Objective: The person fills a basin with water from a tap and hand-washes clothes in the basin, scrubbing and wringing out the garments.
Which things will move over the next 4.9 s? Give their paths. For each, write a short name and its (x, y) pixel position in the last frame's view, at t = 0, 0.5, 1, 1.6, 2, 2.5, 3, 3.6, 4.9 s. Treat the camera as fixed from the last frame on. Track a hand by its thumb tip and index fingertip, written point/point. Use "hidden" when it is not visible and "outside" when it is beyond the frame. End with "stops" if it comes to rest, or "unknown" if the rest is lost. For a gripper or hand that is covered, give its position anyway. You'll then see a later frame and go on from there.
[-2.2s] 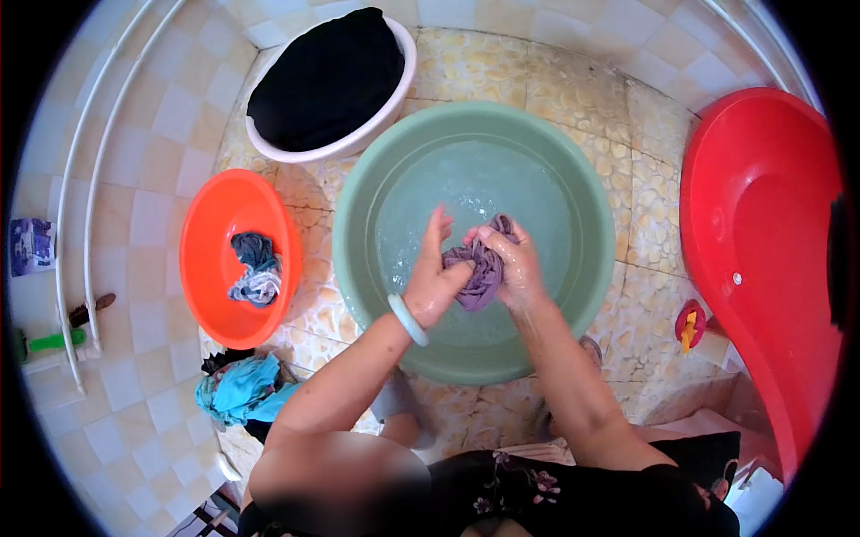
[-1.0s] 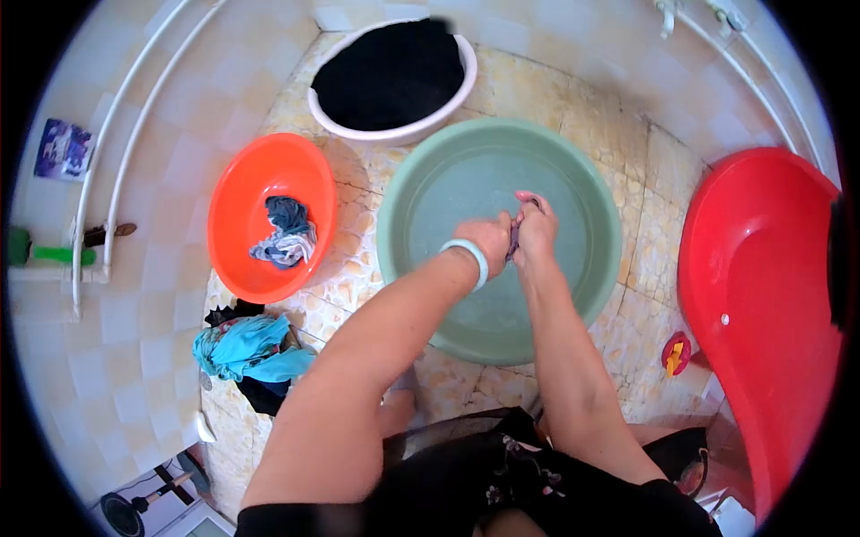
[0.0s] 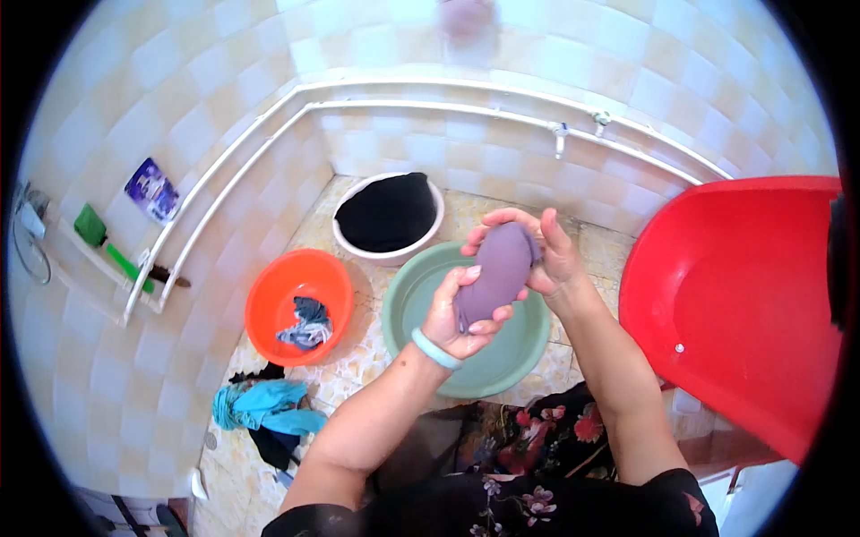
small purple garment: (499, 273) (526, 268) (535, 266) (533, 267) (402, 240) (292, 320) stops
turquoise floral garment: (262, 405) (262, 405) (262, 405) (262, 405) (262, 405) (262, 405) (267, 405) (246, 428) (463, 258)
left hand: (477, 267)/(516, 274) (508, 295)/(482, 264) (495, 300)/(484, 282) (496, 299)/(482, 278) (387, 275)/(357, 271) (290, 338)/(256, 335) (234, 387)/(234, 413) (222, 432)/(219, 426) (390, 295)/(401, 287)
right hand: (556, 209)/(489, 218) (473, 246)/(469, 250) (494, 253)/(485, 250) (499, 250)/(490, 247) (485, 266)/(484, 266) (478, 292)/(478, 295) (489, 307)/(488, 311) (494, 315)/(495, 317) (501, 217)/(493, 212)

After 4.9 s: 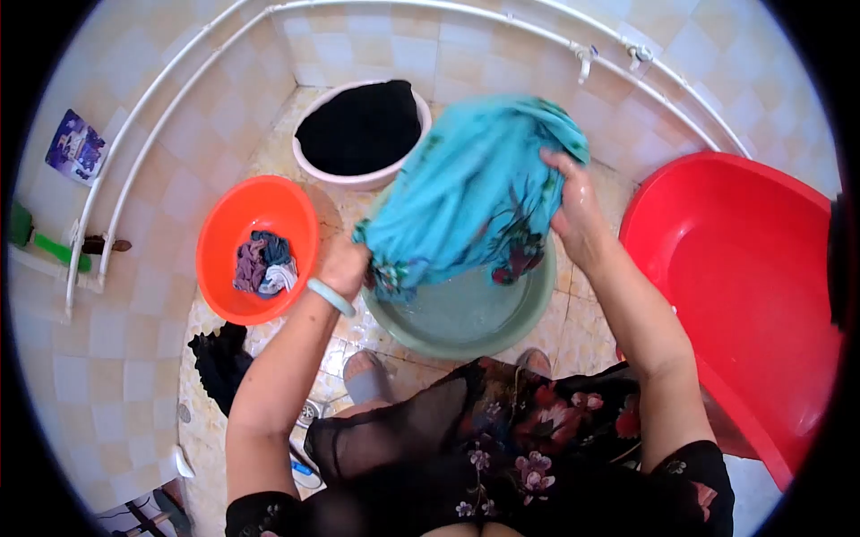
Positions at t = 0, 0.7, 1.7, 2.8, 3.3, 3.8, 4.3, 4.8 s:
turquoise floral garment: (470, 195) (460, 249) (472, 257) (449, 254) (470, 260) (464, 258) (474, 255) (471, 259)
left hand: (370, 243)/(385, 231) (437, 281)/(424, 234) (428, 279)/(426, 266) (414, 223)/(424, 216) (434, 294)/(428, 244) (416, 280)/(428, 263) (432, 229)/(436, 229) (448, 231)/(432, 232)
right hand: (543, 150)/(527, 139) (468, 279)/(478, 244) (465, 287)/(464, 282) (488, 225)/(487, 224) (458, 267)/(476, 244) (468, 261)/(466, 262) (437, 273)/(437, 223) (485, 241)/(482, 230)

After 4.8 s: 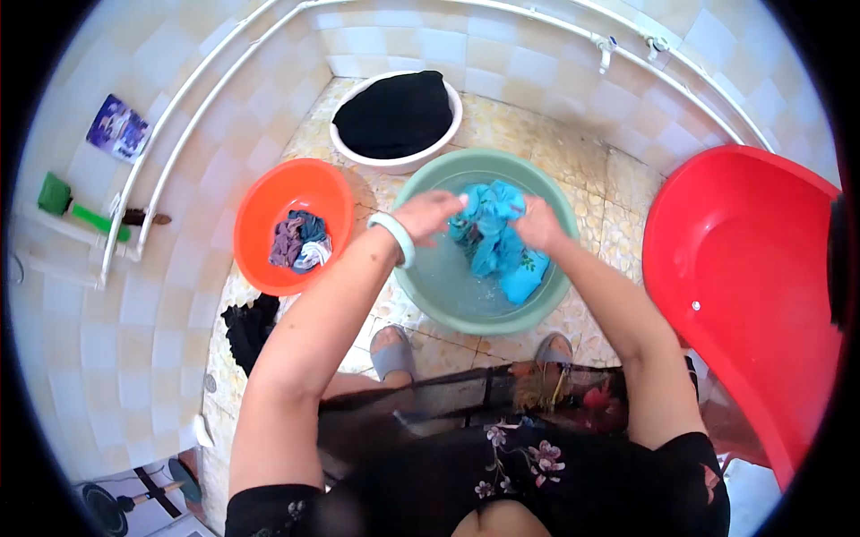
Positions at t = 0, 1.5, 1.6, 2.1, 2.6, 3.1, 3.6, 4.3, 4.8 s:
turquoise floral garment: (496, 235) (494, 236) (495, 235) (489, 231) (559, 130) (588, 106) (492, 223) (473, 239) (483, 228)
left hand: (470, 198)/(458, 203) (384, 220)/(386, 200) (388, 220)/(388, 200) (414, 230)/(407, 208) (429, 213)/(424, 200) (415, 206)/(412, 195) (403, 237)/(400, 223) (415, 249)/(411, 225) (427, 256)/(418, 232)
right hand: (508, 215)/(505, 206) (484, 268)/(484, 241) (486, 267)/(488, 245) (501, 235)/(502, 233) outside unknown

